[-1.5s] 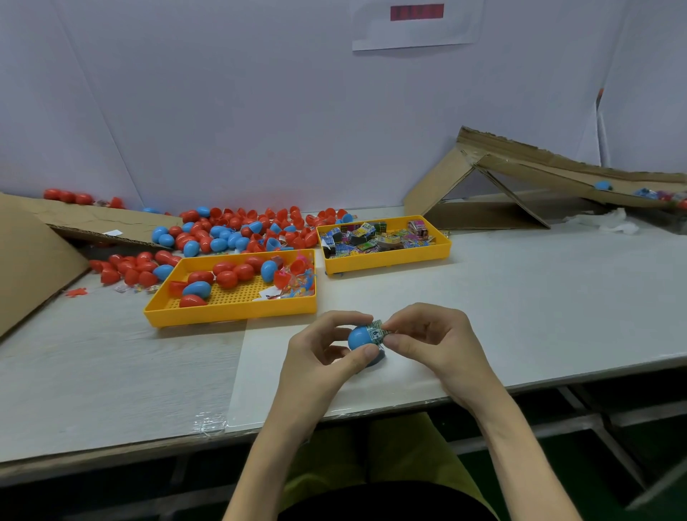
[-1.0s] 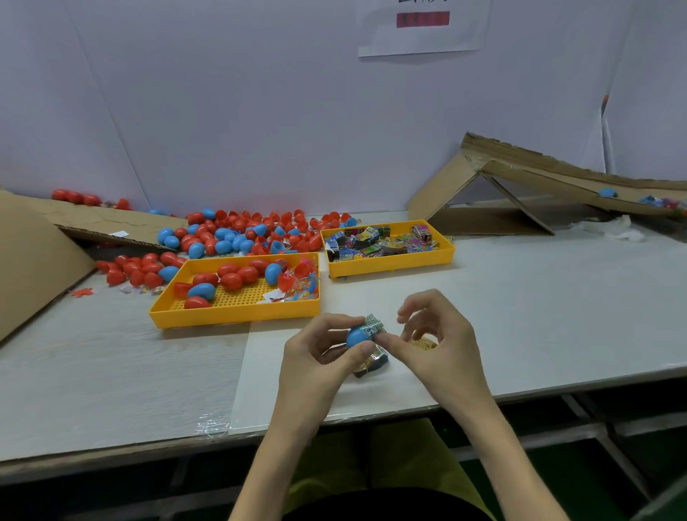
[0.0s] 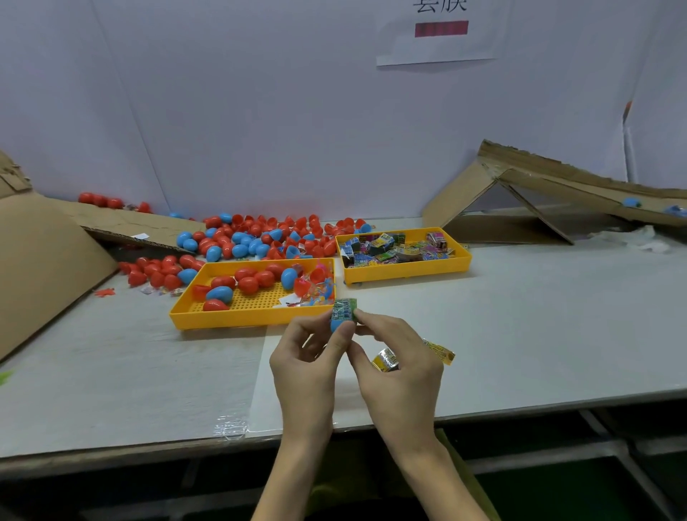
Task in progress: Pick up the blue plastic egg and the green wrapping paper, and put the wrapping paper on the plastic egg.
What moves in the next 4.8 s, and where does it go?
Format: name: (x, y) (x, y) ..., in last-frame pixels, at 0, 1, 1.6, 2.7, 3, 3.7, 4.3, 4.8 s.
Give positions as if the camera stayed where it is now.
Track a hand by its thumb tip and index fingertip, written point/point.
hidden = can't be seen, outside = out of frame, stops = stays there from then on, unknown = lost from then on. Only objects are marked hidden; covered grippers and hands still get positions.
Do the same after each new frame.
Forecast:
blue plastic egg: (341, 320) (354, 323) (355, 320) (356, 318) (356, 318) (357, 318) (351, 325) (350, 323)
left hand: (351, 324)/(339, 315) (344, 317)/(355, 313) (344, 317)/(360, 311) (352, 326)/(352, 324) (350, 324)/(352, 322) (348, 325)/(360, 314) (337, 321)/(342, 300) (344, 325)/(348, 307)
right hand: (345, 339)/(356, 309) (356, 342)/(366, 313) (356, 336)/(368, 306) (358, 338)/(364, 306) (356, 339)/(368, 301) (360, 341)/(372, 313) (348, 342)/(360, 303) (359, 338)/(362, 315)

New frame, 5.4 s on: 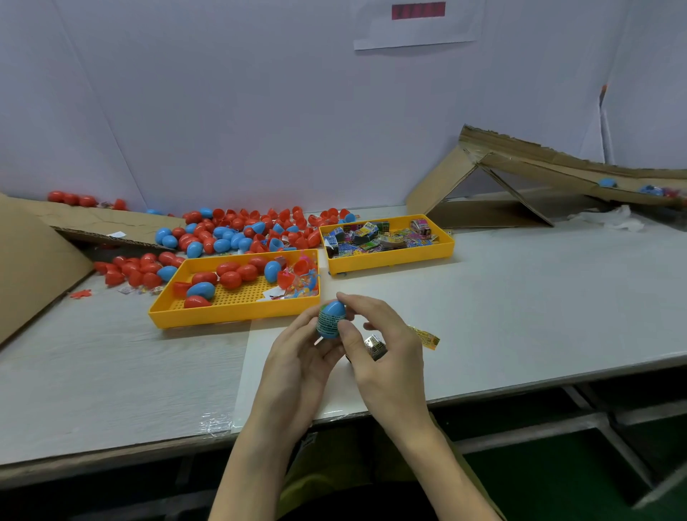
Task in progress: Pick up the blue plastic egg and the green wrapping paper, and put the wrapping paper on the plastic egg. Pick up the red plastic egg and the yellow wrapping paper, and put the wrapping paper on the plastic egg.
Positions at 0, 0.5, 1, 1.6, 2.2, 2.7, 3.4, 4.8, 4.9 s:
blue plastic egg: (332, 318) (337, 314) (338, 312) (339, 314) (336, 316) (342, 314) (405, 286) hidden hidden
green wrapper sleeve: (328, 322) (337, 309) (333, 307) (337, 308) (336, 314) (342, 314) (406, 289) hidden hidden
yellow wrapper sleeve: (371, 344) (371, 344) (371, 344) (371, 344) (371, 344) (371, 344) (371, 347) (362, 354) (361, 353)
left hand: (322, 316)/(343, 302) (330, 313)/(351, 296) (332, 315)/(340, 291) (334, 311)/(338, 296) (326, 312)/(340, 283) (307, 300)/(334, 304) (374, 359)/(374, 328) (374, 366)/(376, 334) (373, 365)/(375, 333)
right hand: (341, 319)/(337, 293) (338, 321)/(340, 296) (337, 328)/(341, 295) (341, 331)/(348, 301) (357, 309)/(358, 283) (352, 317)/(354, 295) (413, 296)/(396, 285) (371, 339)/(373, 325) (375, 338)/(373, 324)

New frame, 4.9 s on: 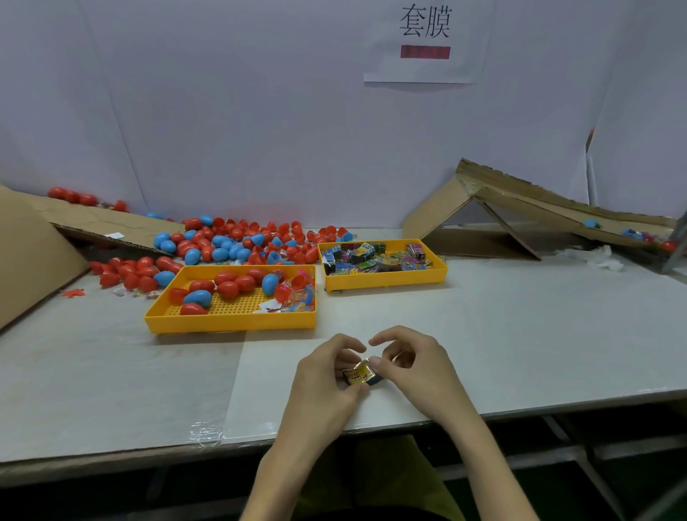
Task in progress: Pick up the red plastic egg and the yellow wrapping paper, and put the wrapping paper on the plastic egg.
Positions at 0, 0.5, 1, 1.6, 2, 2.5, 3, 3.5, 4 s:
yellow wrapper sleeve: (359, 372) (389, 355) (379, 355) (375, 347) (375, 354) (372, 359) (374, 366) (370, 363) (376, 347)
left hand: (365, 384)/(369, 353) (368, 386)/(369, 349) (368, 355)/(375, 356) (370, 358)/(363, 359) (362, 352)/(367, 349) (362, 358)/(363, 357) (370, 362)/(364, 361) (364, 356)/(361, 359) (305, 310)/(304, 303)
right hand: (368, 357)/(368, 343) (389, 346)/(382, 337) (378, 351)/(383, 330) (369, 355)/(377, 362) (374, 353)/(369, 353) (373, 365)/(371, 366) (376, 368)/(374, 368) (378, 363)/(366, 357) (384, 356)/(377, 347)

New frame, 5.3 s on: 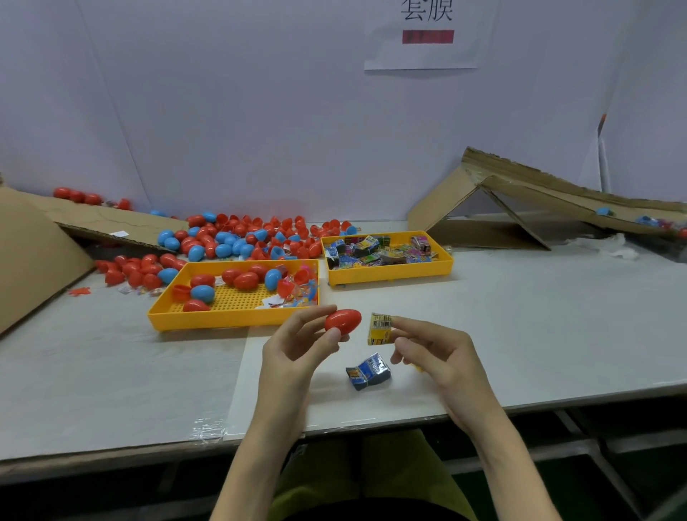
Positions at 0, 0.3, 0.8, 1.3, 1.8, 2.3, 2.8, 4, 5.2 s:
red plastic egg: (342, 321) (353, 333) (352, 337) (356, 344) (362, 350) (361, 350) (362, 349) (366, 351) (316, 321)
yellow wrapper sleeve: (379, 329) (379, 330) (380, 327) (374, 343) (378, 349) (378, 350) (380, 348) (381, 343) (323, 311)
left hand: (341, 329)/(336, 305) (354, 346)/(354, 320) (354, 346)/(348, 322) (361, 355)/(354, 328) (365, 363)/(366, 332) (366, 363)/(369, 333) (368, 362)/(372, 340) (373, 360)/(374, 336) (324, 330)/(309, 306)
right hand: (397, 339)/(386, 317) (395, 342)/(384, 318) (397, 342)/(384, 318) (387, 342)/(377, 332) (384, 349)/(383, 342) (384, 347)/(383, 345) (386, 345)/(385, 343) (390, 336)/(392, 322) (322, 360)/(330, 316)

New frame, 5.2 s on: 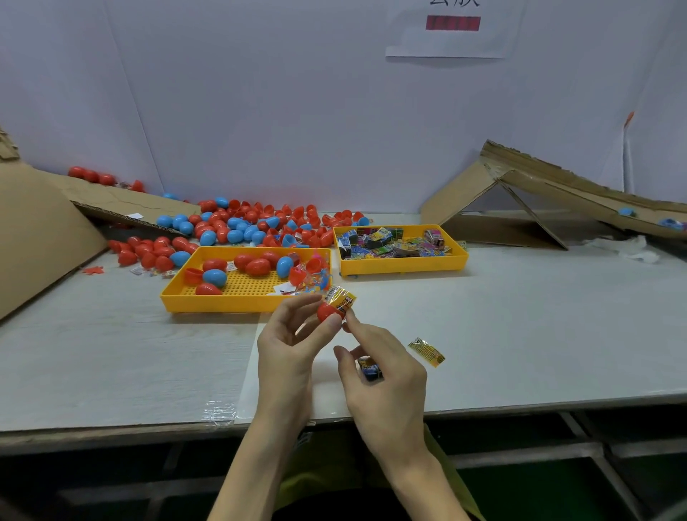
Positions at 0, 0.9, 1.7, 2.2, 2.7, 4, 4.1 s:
red plastic egg: (331, 309) (362, 321) (364, 320) (364, 326) (359, 328) (353, 330) (352, 330)
yellow wrapper sleeve: (339, 300) (364, 309) (363, 314) (362, 315) (359, 317) (362, 322) (363, 322)
left hand: (340, 319)/(325, 295) (355, 321)/(354, 309) (353, 317)/(354, 305) (352, 318)/(361, 299) (353, 314)/(364, 300) (346, 312)/(369, 308) (351, 312)/(366, 308)
right hand: (336, 349)/(345, 305) (365, 338)/(375, 315) (358, 341)/(378, 312) (359, 345)/(378, 316) (359, 346)/(373, 318) (367, 335)/(378, 305) (371, 331)/(373, 306)

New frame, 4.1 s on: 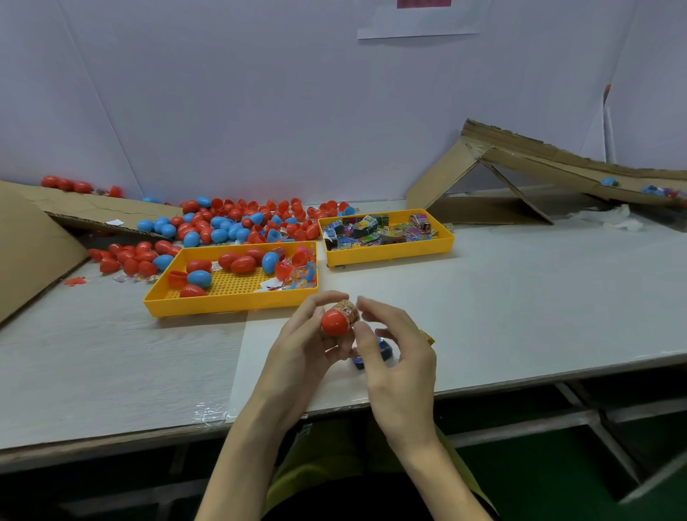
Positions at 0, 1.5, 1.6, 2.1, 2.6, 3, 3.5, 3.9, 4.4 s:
red plastic egg: (337, 320) (355, 314) (357, 315) (349, 313) (348, 311) (349, 312) (351, 314) (353, 315) (361, 323)
yellow wrapper sleeve: (347, 312) (364, 313) (362, 314) (368, 314) (365, 311) (366, 312) (370, 315) (366, 315) (374, 323)
left hand: (334, 303)/(350, 297) (346, 311)/(353, 292) (347, 316)/(355, 293) (341, 312)/(345, 295) (344, 312)/(342, 300) (353, 319)/(345, 303) (355, 321)/(348, 300) (355, 324)/(350, 301) (363, 332)/(361, 302)
right hand: (355, 320)/(356, 295) (370, 319)/(372, 315) (370, 320)/(372, 316) (374, 319)/(378, 313) (369, 320)/(367, 316) (367, 318)/(369, 315) (400, 315)/(395, 296) (397, 314)/(382, 298) (403, 315)/(384, 298)

